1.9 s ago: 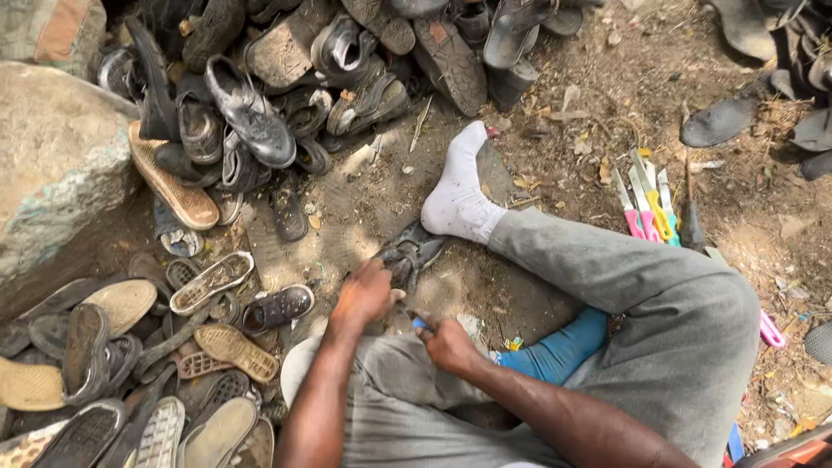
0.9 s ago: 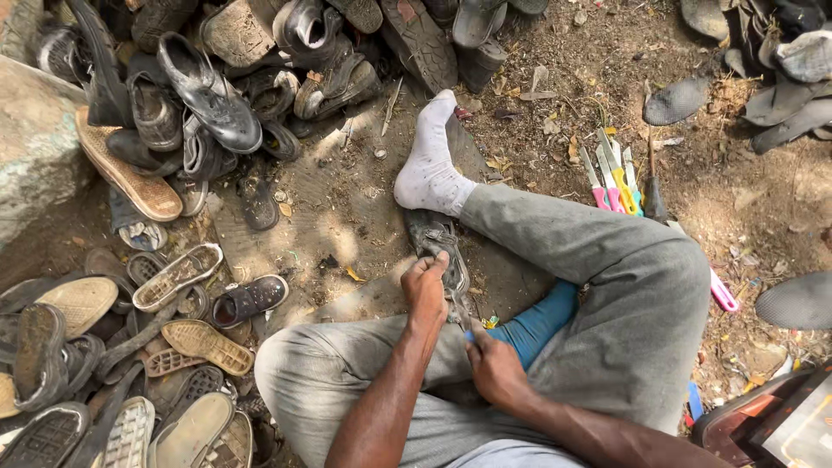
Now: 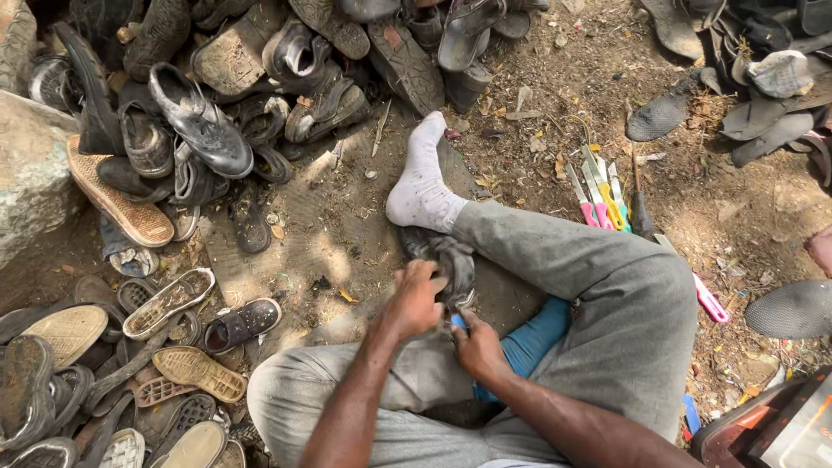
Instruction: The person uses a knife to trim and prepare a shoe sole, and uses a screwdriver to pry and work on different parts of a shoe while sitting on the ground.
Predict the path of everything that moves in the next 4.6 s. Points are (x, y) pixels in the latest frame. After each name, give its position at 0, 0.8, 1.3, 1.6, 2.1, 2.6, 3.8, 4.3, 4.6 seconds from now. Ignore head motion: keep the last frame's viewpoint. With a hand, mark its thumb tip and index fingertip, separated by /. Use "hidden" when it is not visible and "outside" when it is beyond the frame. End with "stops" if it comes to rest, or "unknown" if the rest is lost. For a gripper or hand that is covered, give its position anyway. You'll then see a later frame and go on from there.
blue-handled knife: (456, 319) (426, 264) (418, 294) (424, 333) (425, 308) (425, 288) (415, 349) (386, 267) (401, 306)
worn gray-black shoe: (441, 263) (380, 287) (377, 286) (370, 282) (384, 263) (397, 247) (387, 253) (357, 281) (358, 290)
left hand: (445, 291)/(449, 278) (419, 259)/(409, 258) (402, 252)/(396, 259) (373, 250)/(376, 250) (405, 307)/(392, 292) (416, 287)/(407, 285) (378, 267)/(384, 265) (382, 290)/(360, 292) (376, 287)/(365, 296)
right hand: (453, 324)/(459, 305) (427, 268)/(425, 262) (422, 304)/(425, 302) (429, 347)/(430, 343) (429, 320)/(432, 319) (424, 296)/(421, 287) (421, 363)/(427, 354) (405, 278)/(399, 268) (424, 325)/(419, 318)

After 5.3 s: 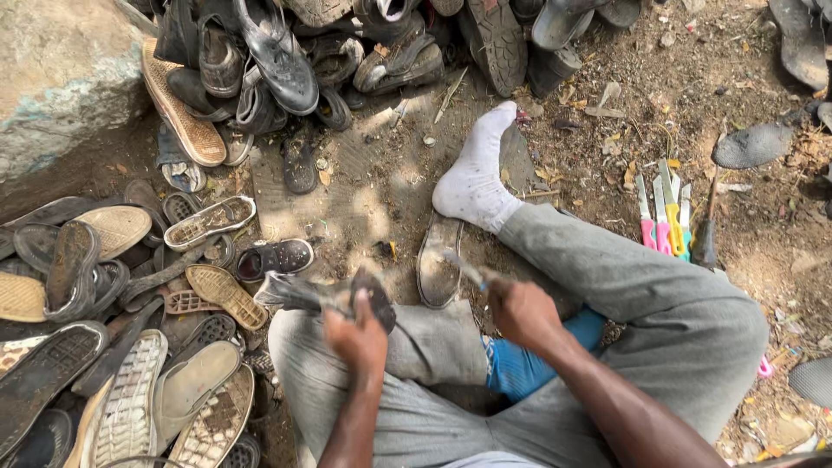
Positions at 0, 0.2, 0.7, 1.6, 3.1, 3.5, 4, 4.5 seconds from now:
blue-handled knife: (472, 274) (483, 278) (463, 273) (480, 255) (478, 239) (477, 256) (444, 279) (434, 251)
worn gray-black shoe: (331, 299) (367, 216) (434, 221) hidden hidden hidden hidden hidden
black leather shoe: (277, 55) (277, 55) (277, 55) (277, 55) (277, 55) (388, 185) (423, 230) (417, 228)
left hand: (361, 288)/(340, 295) (401, 259)/(393, 251) (426, 263)/(420, 246) (451, 248)/(418, 240) (428, 214)/(426, 219) (360, 191)/(364, 182) (423, 238)/(422, 236) (418, 265)/(408, 259)
right hand: (488, 298)/(481, 287) (493, 288)/(488, 277) (480, 288)/(476, 272) (491, 276)/(488, 269) (483, 259)/(479, 244) (487, 281)/(484, 260) (459, 303)/(458, 276) (455, 281)/(446, 257)

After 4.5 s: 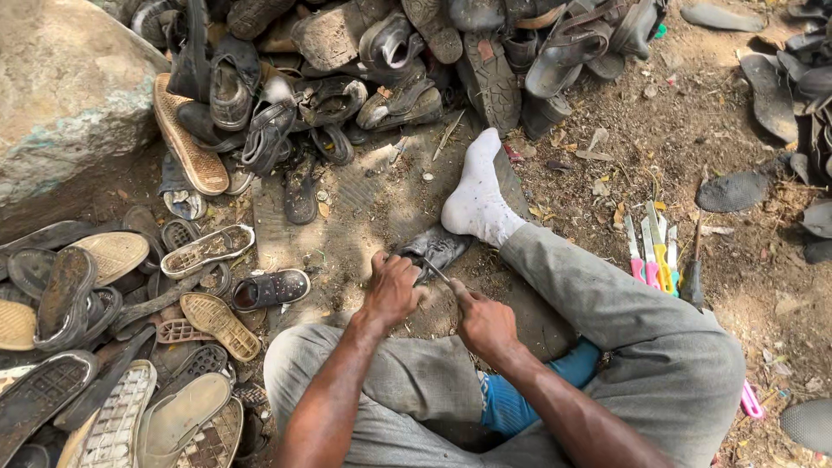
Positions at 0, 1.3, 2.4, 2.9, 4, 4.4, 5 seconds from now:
blue-handled knife: (442, 276) (433, 289) (456, 349) (459, 345) (489, 313) (505, 329) (470, 287)
black leather shoe: (429, 252) (436, 252) (464, 274) (487, 280) (505, 266) (523, 269) (448, 285)
left hand: (425, 288)/(416, 282) (420, 271)/(419, 270) (457, 291)/(461, 283) (459, 304)/(465, 292) (513, 266)/(506, 265) (485, 293)/(491, 292) (464, 265)/(464, 263)
right hand: (463, 305)/(454, 282) (446, 306)/(443, 283) (461, 355)/(462, 339) (457, 356)/(461, 343) (486, 313)/(495, 307) (501, 339)/(505, 330) (471, 293)/(469, 289)

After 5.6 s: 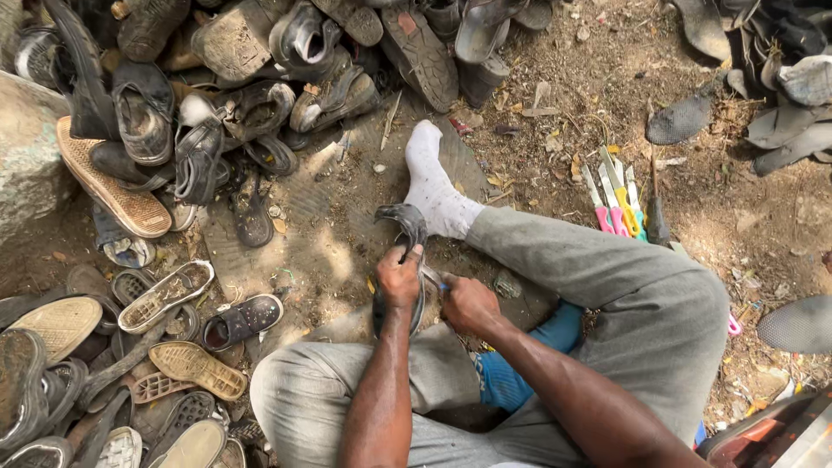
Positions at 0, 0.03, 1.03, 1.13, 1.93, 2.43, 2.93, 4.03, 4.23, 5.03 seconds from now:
blue-handled knife: (439, 283) (439, 283) (409, 253) (387, 249) (493, 241) (448, 284) (456, 312) (412, 256) (429, 256) hidden
black leather shoe: (402, 263) (403, 261) (381, 297) (370, 297) (412, 243) (401, 255) (410, 259) (389, 280) (394, 277) (382, 292)
left hand: (418, 248)/(412, 262) (416, 247)/(411, 260) (357, 281)/(357, 276) (385, 288)/(358, 288) (425, 263)/(389, 246) (420, 257)/(414, 283) (421, 251)/(425, 277) (365, 281)/(352, 290) (374, 276)/(359, 263) (395, 260)/(387, 270)
right hand: (445, 297)/(446, 290) (444, 299)/(444, 290) (408, 278)/(421, 267) (393, 269)/(402, 262) (514, 251)/(510, 255) (449, 287)/(452, 290) (453, 320)/(455, 315) (432, 285)/(431, 257) (449, 281)/(455, 268) (418, 255)/(416, 251)

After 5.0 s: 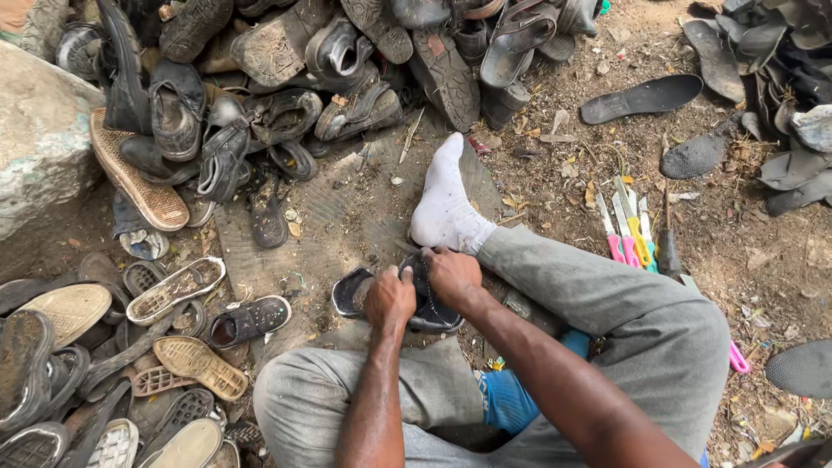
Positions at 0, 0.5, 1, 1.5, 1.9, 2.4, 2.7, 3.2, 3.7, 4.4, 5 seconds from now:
blue-handled knife: hidden hidden (436, 318) (460, 333) (519, 352) (484, 329) (508, 293) (500, 298) (480, 309) stops
black leather shoe: (394, 296) (392, 302) (386, 326) (402, 337) (406, 425) hidden hidden hidden hidden hidden hidden
black sole with white stitching: hidden hidden (439, 288) (439, 288) (439, 288) (439, 288) (450, 275) (177, 315) hidden hidden hidden
dark flip-flop: (266, 213) (266, 213) (266, 213) (266, 213) (266, 213) (266, 213) (266, 213) (266, 213) (256, 197) (366, 269) (366, 269)
gray strapped sandal: (224, 160) (224, 160) (224, 160) (224, 160) (224, 160) (224, 160) (224, 160) (224, 160) (224, 160) (224, 160) (241, 159)
left hand: (409, 265)/(399, 275) (408, 271)/(401, 282) (389, 296)/(385, 311) (408, 317)/(399, 333) (398, 395)/(391, 414) (524, 256)/(505, 255) (440, 286)/(420, 292) (154, 373)/(175, 360) (287, 212)/(250, 216) (299, 208)/(249, 209) (273, 196)/(269, 222)
right hand: (433, 262)/(431, 259) (448, 291)/(440, 275) (456, 328)/(441, 311) (476, 346)/(455, 328) (533, 367)/(516, 352) (505, 347)/(497, 325) (524, 313)/(523, 296) (514, 316)/(512, 299) (495, 322)/(493, 309) stops

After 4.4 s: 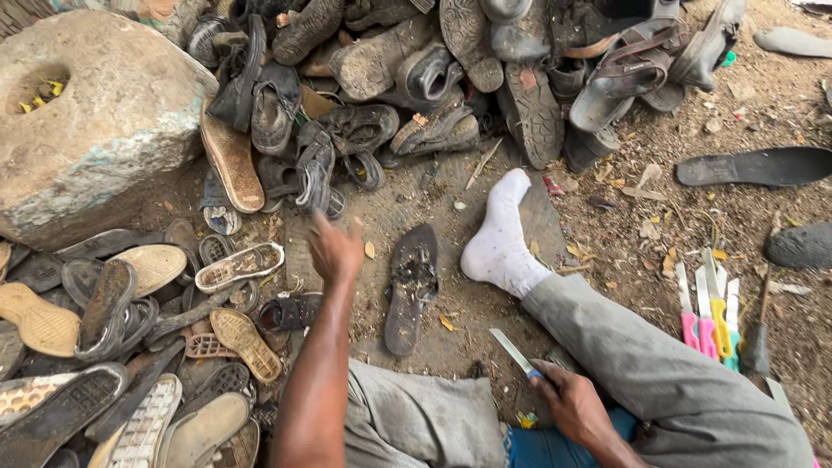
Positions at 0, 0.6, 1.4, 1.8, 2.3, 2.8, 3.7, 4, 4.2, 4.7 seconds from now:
blue-handled knife: (521, 360) (520, 358) (522, 360) (518, 359) (532, 363) (537, 386) (481, 313) (503, 363) (502, 360) (492, 348)
gray strapped sandal: (313, 166) (314, 173) (405, 232) stops
gray slip-on shoe: (279, 175) (279, 175) (263, 225) (310, 241) (469, 364) (455, 328) (464, 346) (476, 338) stops
dark open sandal: (359, 129) (358, 133) (433, 172) stops
small black sandal: (364, 169) (363, 173) (436, 203) stops
left hand: (359, 225)/(313, 218) (336, 210)/(329, 233) (314, 229)/(292, 213) (353, 249)/(335, 262) (458, 355)/(449, 353) (471, 332)/(453, 310) (470, 327)/(463, 320) (468, 323)/(456, 318) stops
right hand: (535, 381)/(536, 364) (535, 377)/(534, 362) (534, 377)/(535, 363) (531, 376)/(532, 360) (543, 384)/(546, 364) (550, 415)/(556, 388) (493, 336)/(498, 338) (506, 386)/(512, 379) (506, 382)/(509, 371) (493, 355)/(494, 347)

